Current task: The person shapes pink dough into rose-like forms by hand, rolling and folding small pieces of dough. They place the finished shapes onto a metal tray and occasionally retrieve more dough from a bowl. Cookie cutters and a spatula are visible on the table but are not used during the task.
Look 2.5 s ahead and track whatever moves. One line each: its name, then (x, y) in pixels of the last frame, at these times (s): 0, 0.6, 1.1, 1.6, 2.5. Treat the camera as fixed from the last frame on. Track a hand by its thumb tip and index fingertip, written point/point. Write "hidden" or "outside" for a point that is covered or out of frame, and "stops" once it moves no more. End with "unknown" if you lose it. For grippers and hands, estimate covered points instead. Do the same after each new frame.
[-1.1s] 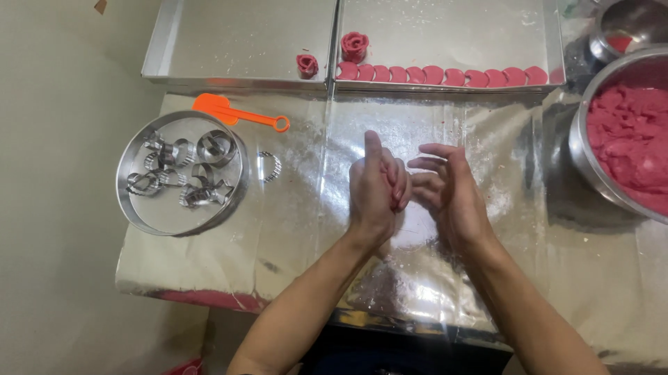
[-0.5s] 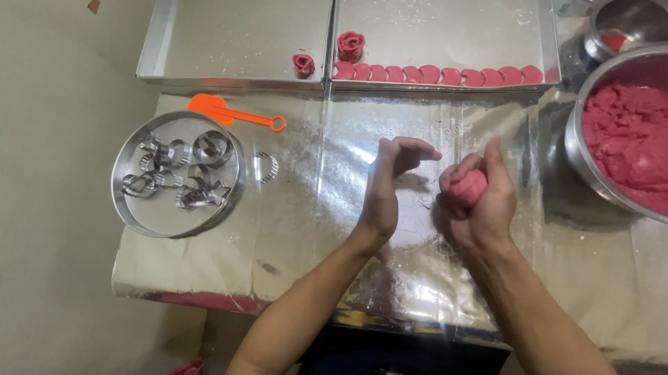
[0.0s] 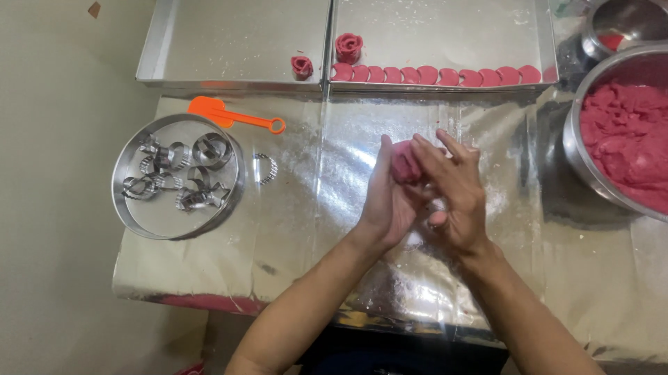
lump of pink dough: (405, 164) (378, 185) (436, 176) (424, 171) (601, 205)
left hand: (383, 144)/(421, 161) (337, 134)/(381, 190) (362, 153)/(431, 126) (446, 173)/(447, 141) (607, 179)/(623, 176)
right hand: (443, 232)/(415, 145) (441, 178)/(412, 175) (450, 156)/(426, 200) (475, 149)/(408, 148) outside

